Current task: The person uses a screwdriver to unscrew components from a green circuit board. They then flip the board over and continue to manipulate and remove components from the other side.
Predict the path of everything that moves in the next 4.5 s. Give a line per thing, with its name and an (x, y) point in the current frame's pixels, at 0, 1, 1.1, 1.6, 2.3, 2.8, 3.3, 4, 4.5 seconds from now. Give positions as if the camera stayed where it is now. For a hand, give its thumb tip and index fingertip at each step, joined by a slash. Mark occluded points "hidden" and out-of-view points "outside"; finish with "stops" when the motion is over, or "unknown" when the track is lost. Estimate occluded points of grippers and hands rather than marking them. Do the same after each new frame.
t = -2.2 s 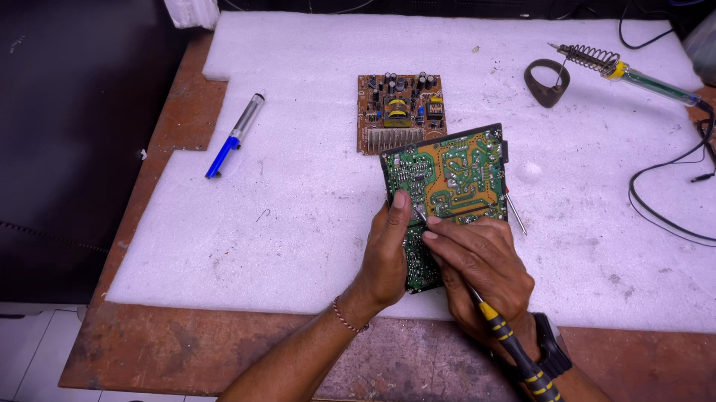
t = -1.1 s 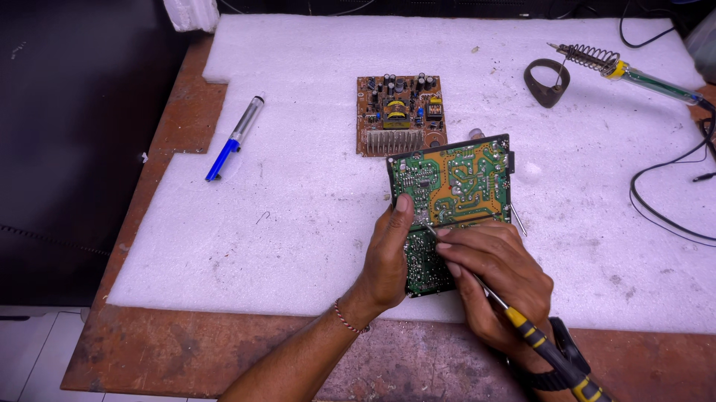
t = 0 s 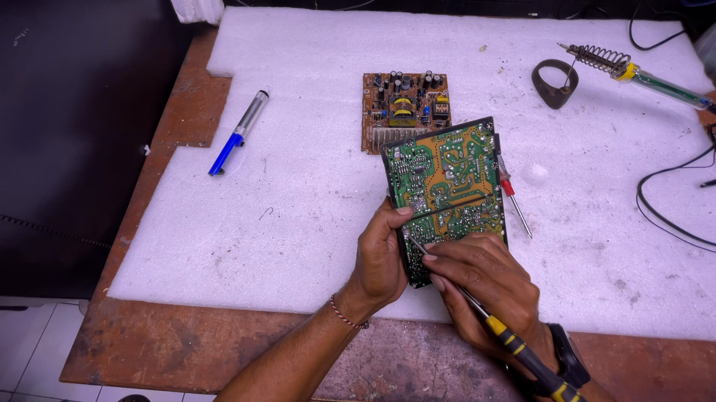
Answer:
yellow and black screwdriver: (494, 324) (471, 337) (470, 338) (487, 326) (485, 323) (492, 329) (478, 329) (483, 320) (469, 323)
left hand: (407, 217)/(426, 191) (404, 213)/(423, 195) (404, 212)/(422, 196) (402, 212)/(417, 192) (405, 213)/(421, 193) (406, 208)/(423, 199) (398, 202)/(416, 194) (404, 191)/(431, 186) (400, 197)/(424, 200)
right hand: (437, 280)/(426, 268) (429, 290)/(413, 272) (429, 290)/(412, 271) (437, 278)/(421, 265) (431, 282)/(416, 266) (427, 276)/(418, 270) (419, 275)/(411, 276) (424, 273)/(414, 271) (417, 280)/(408, 275)

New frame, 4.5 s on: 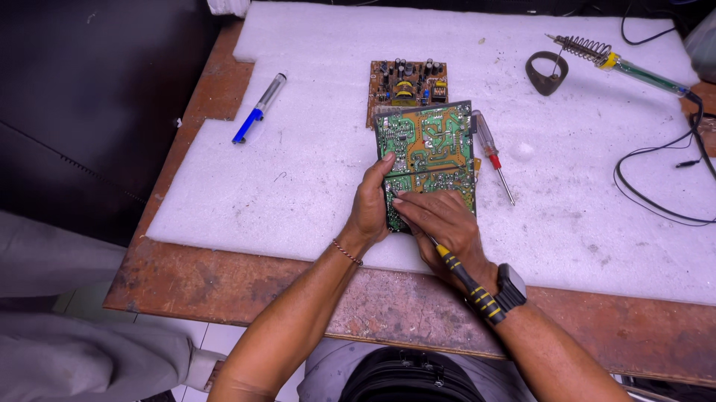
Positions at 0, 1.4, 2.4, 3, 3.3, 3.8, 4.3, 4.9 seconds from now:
yellow and black screwdriver: (446, 256) (466, 226) (462, 225) (464, 222) (477, 220) (450, 232) (439, 243) (502, 232)
left hand: (395, 157)/(416, 161) (400, 158)/(412, 166) (400, 158)/(410, 166) (391, 167)/(402, 171) (393, 166)/(403, 171) (395, 161)/(406, 167) (395, 163)/(409, 167) (394, 157)/(411, 162)
right hand: (404, 220)/(397, 217) (414, 210)/(405, 199) (414, 210)/(403, 204) (412, 211)/(401, 206) (424, 206)/(412, 201) (408, 215)/(399, 208) (402, 218)/(394, 216) (455, 208)/(441, 204)

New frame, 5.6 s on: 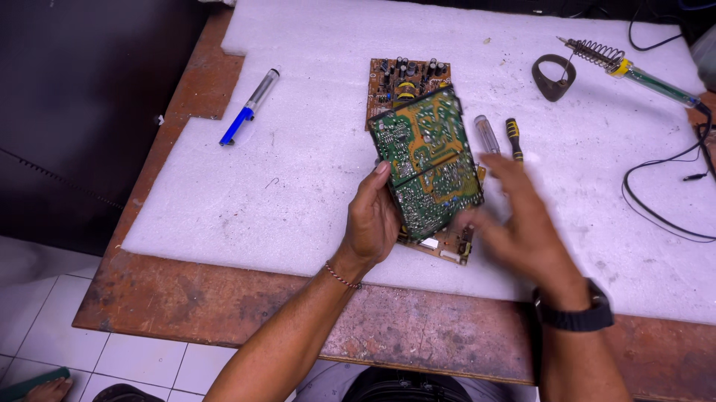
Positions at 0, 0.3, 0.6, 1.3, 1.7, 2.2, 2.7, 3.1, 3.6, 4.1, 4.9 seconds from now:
large green-backed circuit board with tan component side: (426, 163) (443, 156) (464, 135) (439, 147) (451, 154) (452, 157) (439, 153) (430, 153) (429, 154) (443, 159) (447, 163)
left hand: (385, 171)/(410, 151) (446, 232)/(450, 160) (409, 184)/(366, 133) (427, 189)/(428, 160) (438, 193)/(440, 171) (435, 195)/(435, 171) (413, 188)/(413, 166) (410, 187)/(411, 159) (415, 188)/(412, 160) (430, 197)/(429, 170) (436, 199)/(438, 170)
right hand: (465, 222)/(481, 165) (446, 221)/(456, 167) (483, 196)/(474, 155) (477, 192)/(499, 155) (478, 189)/(485, 163) (489, 195)/(519, 158) (498, 195)/(489, 197) (467, 220)/(463, 196) (453, 215)/(452, 200) (470, 197)/(482, 167) (483, 195)/(494, 172)

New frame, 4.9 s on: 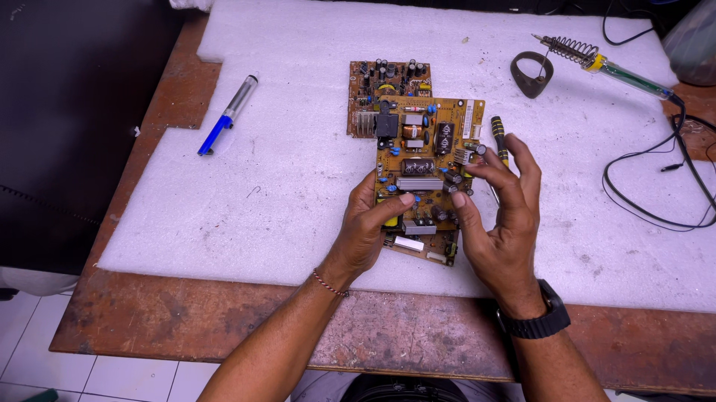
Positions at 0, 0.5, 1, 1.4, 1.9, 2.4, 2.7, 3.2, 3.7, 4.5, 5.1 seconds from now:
large green-backed circuit board with tan component side: (426, 165) (445, 177) (448, 182) (454, 185) (431, 170) (432, 166) (450, 155) (467, 145) (452, 154) (430, 163) (446, 155)
left hand: (417, 202)/(418, 173) (435, 219)/(435, 184) (434, 223)/(435, 190) (442, 225)/(443, 190) (414, 204)/(417, 178) (420, 211)/(420, 176) (393, 193)/(403, 173) (399, 187)/(397, 164) (397, 185)/(396, 175) (381, 195)/(377, 181) (395, 193)/(380, 169)
right hand: (462, 197)/(472, 174) (476, 166)/(483, 138) (461, 173)/(470, 151) (472, 170)/(478, 155) (489, 183)/(525, 147) (472, 187)/(463, 162) (493, 182)/(484, 162) (508, 176)/(502, 157) (497, 181)/(489, 161) (471, 189)/(467, 167) (493, 186)/(485, 168)

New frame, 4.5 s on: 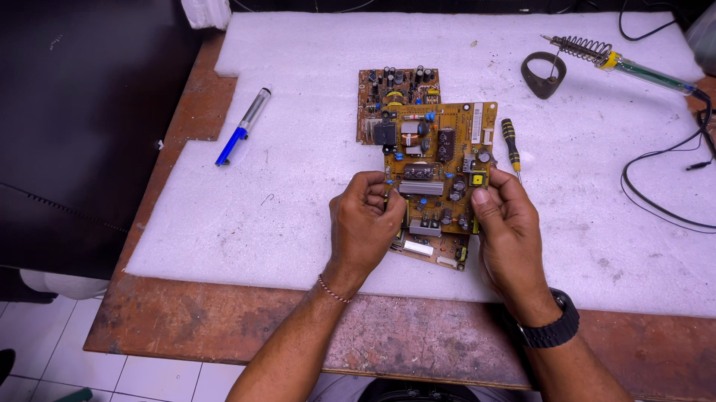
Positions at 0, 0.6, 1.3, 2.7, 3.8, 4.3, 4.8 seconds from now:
large green-backed circuit board with tan component side: (437, 169) (453, 161) (435, 169) (433, 171) (427, 174) stops
left hand: (389, 201)/(386, 187) (402, 199)/(387, 176) (397, 203)/(392, 189) (389, 205)/(381, 175) (391, 211)/(378, 174) (393, 209)/(389, 187) (390, 211)/(386, 198)
right hand: (479, 194)/(474, 171) (502, 190)/(494, 172) (483, 195)/(478, 172) (475, 199)/(472, 174) stops

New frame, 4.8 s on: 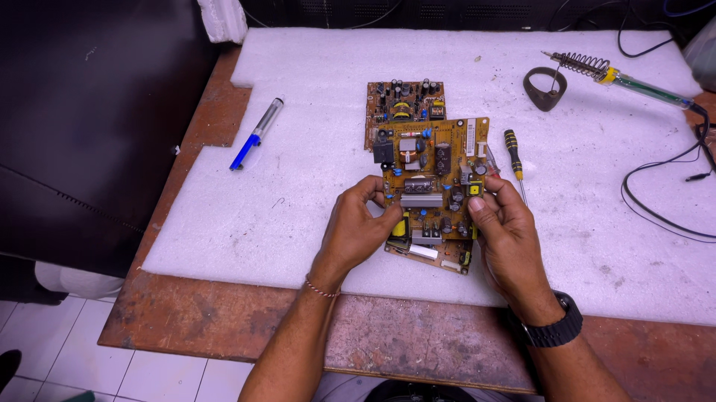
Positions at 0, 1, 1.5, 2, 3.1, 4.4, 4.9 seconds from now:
left hand: (397, 215)/(394, 202) (394, 214)/(389, 179) (391, 190)/(395, 186) (390, 188)/(395, 187) (390, 188)/(397, 187) (391, 191)/(396, 184) (389, 198)/(396, 195)
right hand: (477, 203)/(472, 181) (484, 201)/(477, 181) (476, 204)/(469, 184) (473, 205)/(466, 184) (470, 205)/(464, 184) (477, 210)/(471, 189) (493, 199)/(486, 180)

